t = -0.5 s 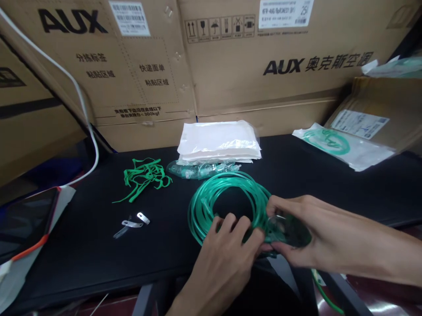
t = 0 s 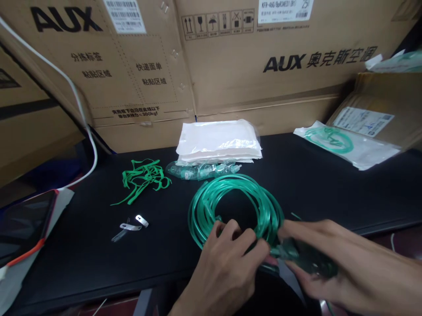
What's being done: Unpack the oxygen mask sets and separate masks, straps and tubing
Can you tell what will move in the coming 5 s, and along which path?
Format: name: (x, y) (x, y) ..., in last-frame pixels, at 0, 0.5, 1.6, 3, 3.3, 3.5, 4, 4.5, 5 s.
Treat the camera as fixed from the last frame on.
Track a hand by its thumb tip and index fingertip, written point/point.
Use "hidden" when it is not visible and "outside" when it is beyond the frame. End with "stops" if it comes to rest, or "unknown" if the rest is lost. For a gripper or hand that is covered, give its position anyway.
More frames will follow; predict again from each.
clear green oxygen mask: hidden hidden (250, 180) hidden (364, 125) (298, 155) (273, 172) (262, 225) (288, 221)
coiled green tubing: (235, 211) (229, 211) (230, 224) stops
green elastic strap: hidden hidden (243, 210) (202, 199) (138, 187) (149, 203) (180, 242) (222, 246) (201, 236)
metal nose clip: hidden hidden (242, 171) hidden hidden hidden hidden (256, 210) (273, 212)
left hand: (247, 244)/(258, 256) (257, 231)/(261, 204) (228, 193)/(236, 199) (166, 178)/(180, 182) (98, 152)/(116, 151) (106, 175)/(120, 154) (145, 189)/(164, 188) (218, 280)/(232, 243) (212, 230)/(211, 232)

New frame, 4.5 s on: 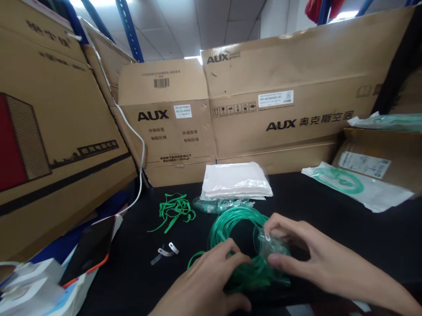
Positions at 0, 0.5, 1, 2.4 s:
clear green oxygen mask: (272, 248) (293, 248) (278, 227) (258, 228)
green elastic strap: (243, 274) (227, 256) (168, 206) (172, 208)
metal nose clip: (267, 236) (281, 240) (274, 219) (248, 225)
left hand: (241, 307)/(252, 270) (235, 252)/(234, 255) (166, 195)/(168, 189) (245, 223)/(244, 220)
right hand: (269, 252)/(268, 240) (268, 255)/(270, 248) (262, 226)/(257, 226) (256, 226)/(243, 210)

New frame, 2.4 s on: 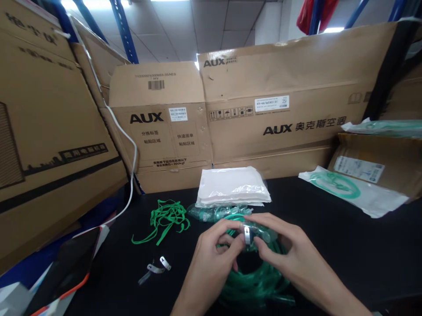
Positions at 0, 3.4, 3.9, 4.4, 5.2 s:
clear green oxygen mask: (257, 237) (243, 211) hidden hidden hidden
metal nose clip: (247, 234) (151, 261) stops
white and clear packaging pouch: (351, 190) hidden (332, 213) (238, 177) (238, 183)
coiled green tubing: (335, 184) hidden (327, 210) (330, 217) (335, 226)
green elastic strap: hidden hidden (318, 201) (333, 214) (354, 233)

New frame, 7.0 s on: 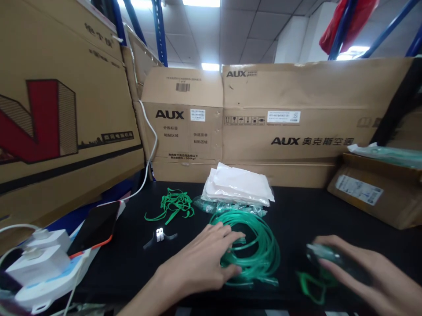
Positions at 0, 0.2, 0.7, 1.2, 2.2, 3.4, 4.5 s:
clear green oxygen mask: (326, 259) (297, 252) (270, 222) (268, 216) (265, 217) (255, 224) (256, 230)
green elastic strap: (315, 286) (292, 284) (263, 236) (258, 228) (252, 231) (181, 200) hidden
metal nose clip: (314, 249) (283, 242) hidden hidden hidden (245, 221) (248, 223)
left hand: (239, 273)/(246, 238) (250, 271)/(254, 247) (259, 240)/(261, 236) (257, 233)/(256, 241) (246, 227)/(247, 239) (246, 223)/(248, 228) (249, 227)/(251, 233)
right hand: (325, 265)/(316, 245) (287, 256)/(281, 245) (268, 224)/(259, 213) (265, 220)/(262, 206) (269, 217)/(264, 207) (251, 227)/(248, 207) (253, 227)/(243, 219)

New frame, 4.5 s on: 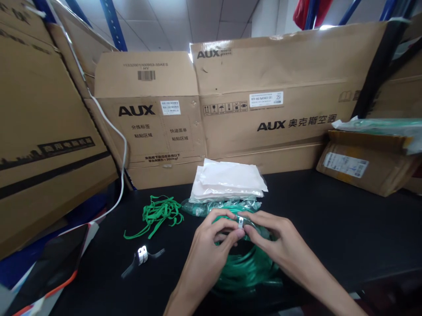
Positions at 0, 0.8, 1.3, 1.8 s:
clear green oxygen mask: (251, 230) (260, 228) (284, 208) (269, 210)
metal nose clip: (241, 223) (249, 232) (182, 257) hidden
left hand: (242, 229)/(245, 235) (245, 233)/(250, 240) (193, 260)/(200, 262) (122, 266)/(133, 248)
right hand: (246, 227)/(235, 219) (252, 225)/(240, 211) (277, 210)/(274, 202) (265, 214)/(261, 207)

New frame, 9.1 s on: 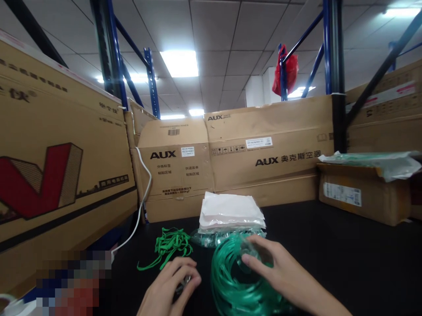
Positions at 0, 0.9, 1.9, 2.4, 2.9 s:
metal nose clip: (187, 280) hidden (240, 246) (239, 244) (239, 240)
left hand: (201, 267)/(202, 276) (236, 251)/(243, 264) (244, 252)/(251, 232) (240, 252)/(246, 229) (240, 248)/(245, 227)
right hand: (243, 255)/(241, 250) (247, 250)/(247, 259) (247, 242)/(236, 239) (247, 259)/(237, 235) (247, 260)/(240, 241)

